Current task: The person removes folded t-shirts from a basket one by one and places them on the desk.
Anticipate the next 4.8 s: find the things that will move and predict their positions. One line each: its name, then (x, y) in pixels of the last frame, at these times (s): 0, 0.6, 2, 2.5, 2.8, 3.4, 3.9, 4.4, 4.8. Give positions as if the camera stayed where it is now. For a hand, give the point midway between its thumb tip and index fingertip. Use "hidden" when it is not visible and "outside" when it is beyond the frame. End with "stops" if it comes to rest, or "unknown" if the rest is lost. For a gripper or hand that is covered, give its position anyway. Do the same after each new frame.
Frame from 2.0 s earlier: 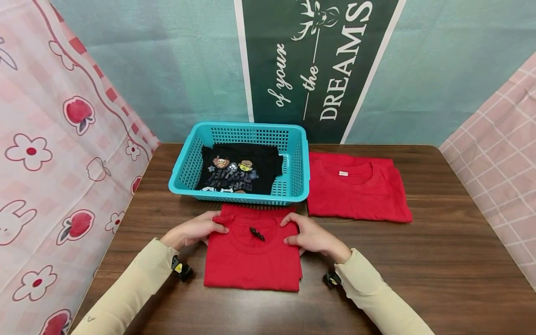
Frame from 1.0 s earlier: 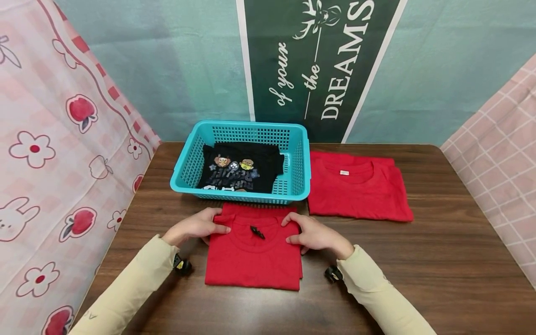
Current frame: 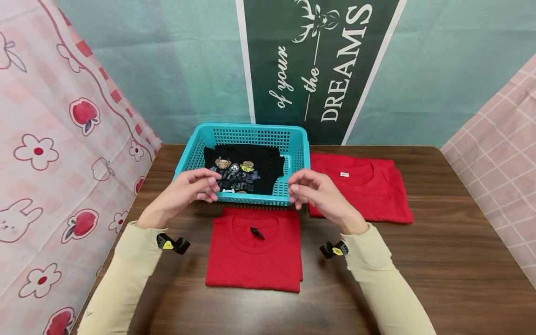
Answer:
left hand: (222, 182) (216, 165) (220, 167) (219, 162) (224, 163) (227, 168) (229, 168) (231, 168) (233, 165)
right hand: (295, 188) (271, 168) (275, 175) (274, 176) (271, 178) (274, 177) (272, 176) (271, 173) (275, 168)

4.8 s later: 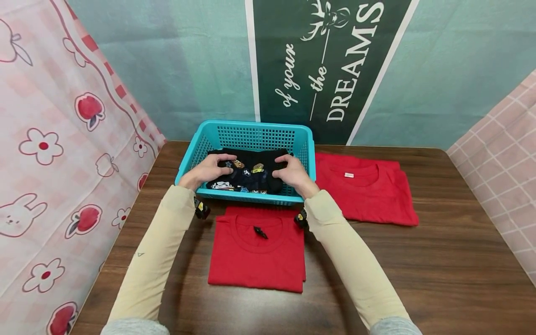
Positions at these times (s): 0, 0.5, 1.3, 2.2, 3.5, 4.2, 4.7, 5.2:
black folded t-shirt with cartoon dog print: (249, 177) (248, 175) (246, 169) (246, 165) (256, 172) (269, 184) (277, 188) (288, 192)
left hand: (237, 164) (235, 162) (233, 151) (230, 146) (239, 147) (250, 163) (254, 165) (262, 173)
right hand: (279, 167) (278, 168) (282, 158) (286, 153) (300, 152) (315, 162) (328, 165) (343, 169)

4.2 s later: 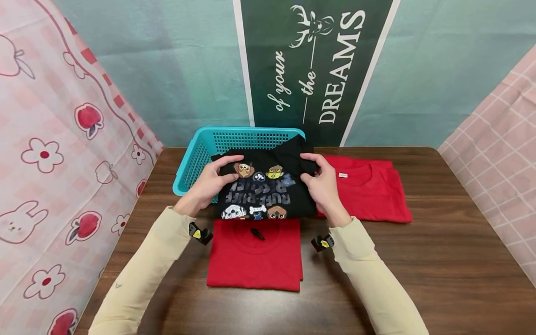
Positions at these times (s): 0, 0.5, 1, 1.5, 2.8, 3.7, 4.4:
black folded t-shirt with cartoon dog print: (263, 185) (271, 189) (282, 192) (294, 199) (335, 234) (357, 256) (367, 266)
left hand: (244, 166) (248, 168) (256, 175) (265, 182) (306, 223) (330, 247) (340, 257)
right hand: (307, 163) (320, 165) (333, 168) (347, 172) (386, 203) (405, 226) (413, 238)

